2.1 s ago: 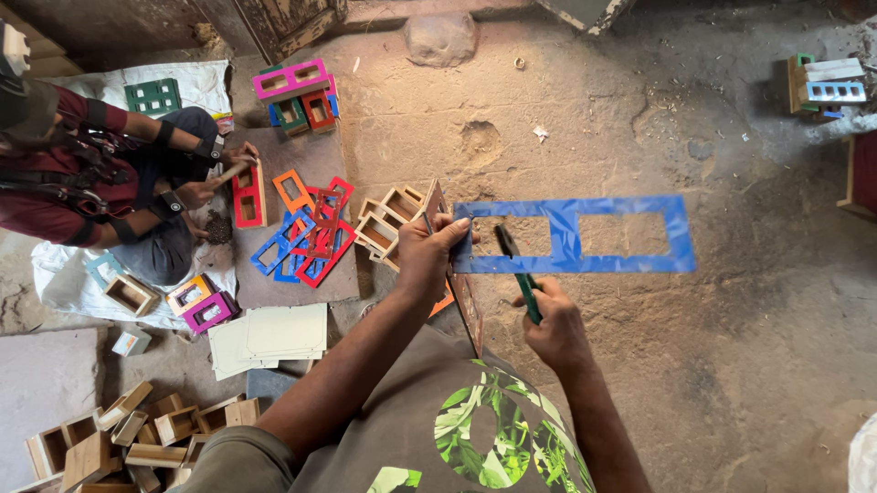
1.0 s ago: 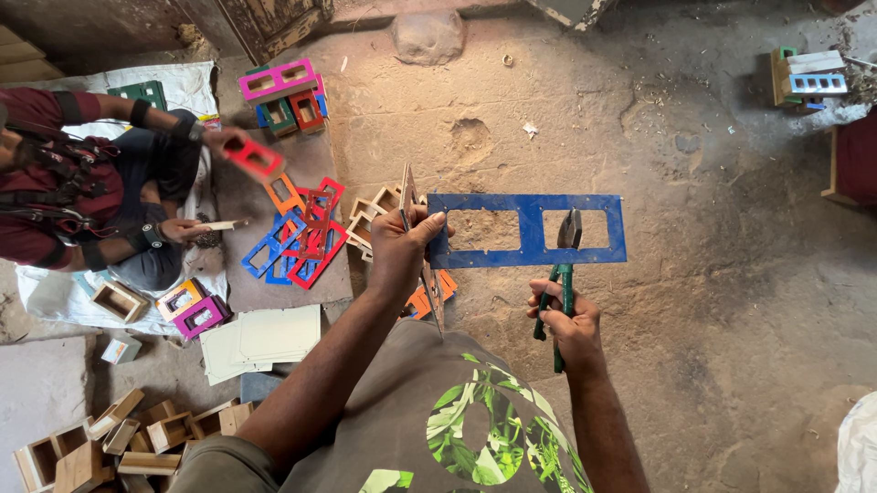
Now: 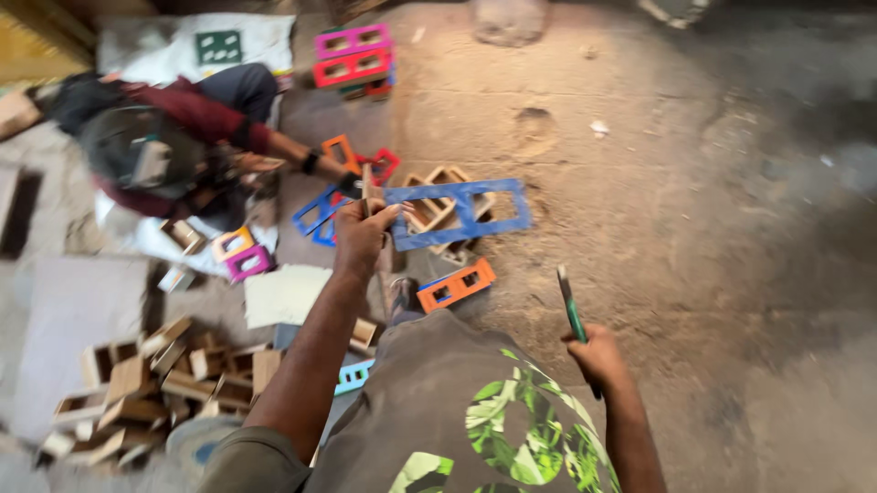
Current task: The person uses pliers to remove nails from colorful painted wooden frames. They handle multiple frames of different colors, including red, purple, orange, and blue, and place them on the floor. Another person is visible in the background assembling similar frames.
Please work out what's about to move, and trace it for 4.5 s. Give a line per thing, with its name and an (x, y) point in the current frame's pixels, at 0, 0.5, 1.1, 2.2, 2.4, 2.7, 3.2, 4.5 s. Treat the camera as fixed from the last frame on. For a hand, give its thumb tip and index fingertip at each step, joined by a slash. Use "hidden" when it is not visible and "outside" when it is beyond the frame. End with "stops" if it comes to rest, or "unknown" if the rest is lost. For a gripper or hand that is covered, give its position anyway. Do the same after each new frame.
green-handled pliers: (573, 315) (528, 341) (519, 333) (499, 256) (516, 254) (542, 257) (620, 275) (659, 325)
blue two-window frame: (459, 212) (339, 284) (324, 290) (316, 211) stops
dark red two-window frame: (370, 226) (301, 340) (306, 338) (376, 252) (425, 252) (461, 247) (542, 227) (584, 203)
orange two-window frame: (366, 226) (298, 341) (304, 338) hidden hidden hidden (427, 235) (482, 248)
left hand: (395, 208)/(398, 212) (302, 294)/(296, 296) (301, 293)/(292, 301) (296, 206)/(343, 201) (347, 197)/(393, 195) (389, 190)/(431, 190) (407, 186)/(430, 195) (503, 229)/(513, 226)
right hand: (570, 345)/(563, 339) (527, 359)/(535, 357) (524, 351)/(523, 348) (487, 287)/(487, 270) (497, 283)/(499, 275) (519, 286)/(526, 276) (577, 293)/(580, 289) (613, 379)/(627, 330)

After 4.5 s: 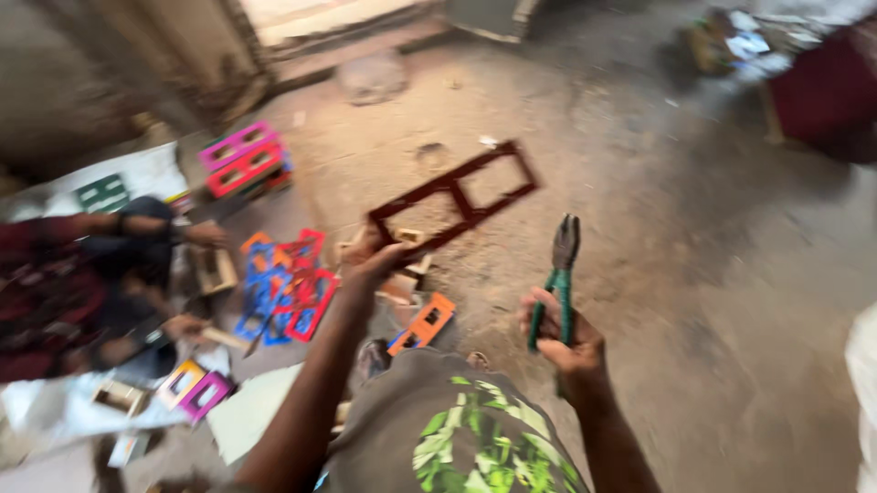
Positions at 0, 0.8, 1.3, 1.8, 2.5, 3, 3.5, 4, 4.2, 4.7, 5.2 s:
green-handled pliers: (559, 278) (495, 285) (494, 286) (492, 288) (500, 287) (524, 305) (540, 291) (540, 292) (540, 293) (541, 290) (547, 287)
dark red two-window frame: (456, 201) (526, 234) (524, 242) (521, 246) (533, 245) (517, 249) (494, 246) stops
orange two-window frame: (388, 274) (429, 292) (432, 296) (423, 294) (425, 296) (415, 292) (392, 288) (392, 288) (392, 289) (391, 287) (398, 295)
left hand: (398, 250)/(407, 245) (444, 257)/(445, 268) (449, 263)/(449, 274) (443, 263)/(442, 274) (442, 266)/(442, 278) (431, 261)/(432, 271) (409, 260)/(406, 268) (409, 259)/(406, 269) (409, 258)/(406, 269) (406, 258)/(405, 264) (399, 258)/(404, 260)
right hand: (544, 341)/(537, 293) (502, 342)/(485, 297) (498, 340)/(482, 296) (492, 341)/(481, 304) (501, 322)/(488, 302) (522, 339)/(506, 306) (532, 335)/(518, 302) (531, 333)/(517, 304) (532, 333)/(517, 304) (533, 332)/(521, 307) (536, 317)/(529, 304)

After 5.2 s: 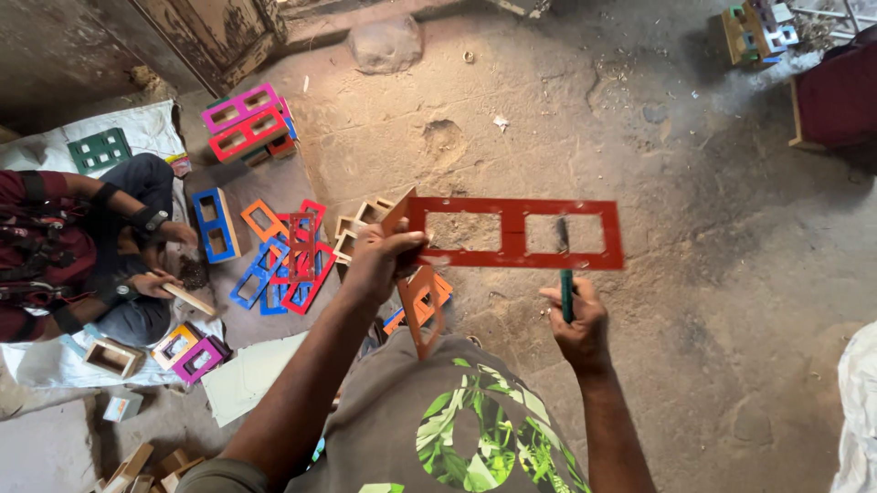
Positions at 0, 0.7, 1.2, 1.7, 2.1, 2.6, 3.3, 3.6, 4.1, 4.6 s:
green-handled pliers: (566, 275) (565, 280) (535, 225) (556, 240) (630, 265) (529, 291) (536, 286) (536, 285) (546, 284) (536, 287)
dark red two-window frame: (514, 233) (510, 230) (524, 308) (454, 276) (451, 193) (485, 220) (488, 236) stops
orange two-window frame: (412, 274) (396, 262) (413, 226) (390, 249) (356, 247) (384, 256) (383, 264) (384, 266) (386, 273) (394, 278)
left hand: (416, 236)/(421, 239) (416, 246)/(421, 244) (462, 239)/(457, 227) (407, 222)/(399, 232) (355, 199)/(358, 202) (389, 214)/(392, 216) (396, 224)/(396, 228) stops
right hand: (552, 305)/(546, 291) (568, 271)/(558, 258) (532, 271)/(536, 269) (553, 288)/(537, 260) (606, 337)/(595, 313) (535, 349)/(511, 299) (535, 339)/(512, 297) (536, 339)/(513, 300) (548, 325)/(525, 308) (531, 340)/(518, 325)

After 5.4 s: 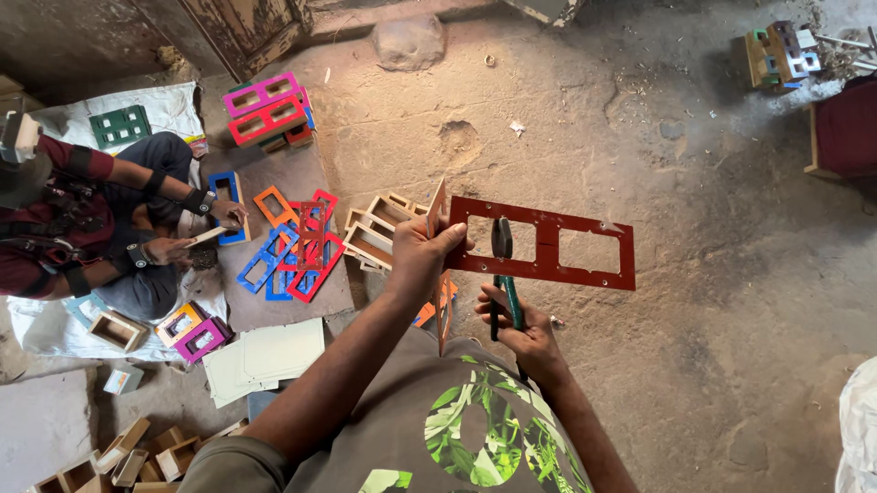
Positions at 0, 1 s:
dark red two-window frame: (544, 244) (502, 249)
orange two-window frame: (440, 268) (420, 272)
left hand: (461, 224)/(465, 232) (440, 230)/(441, 239)
right hand: (506, 333)/(486, 286) (511, 324)/(498, 315)

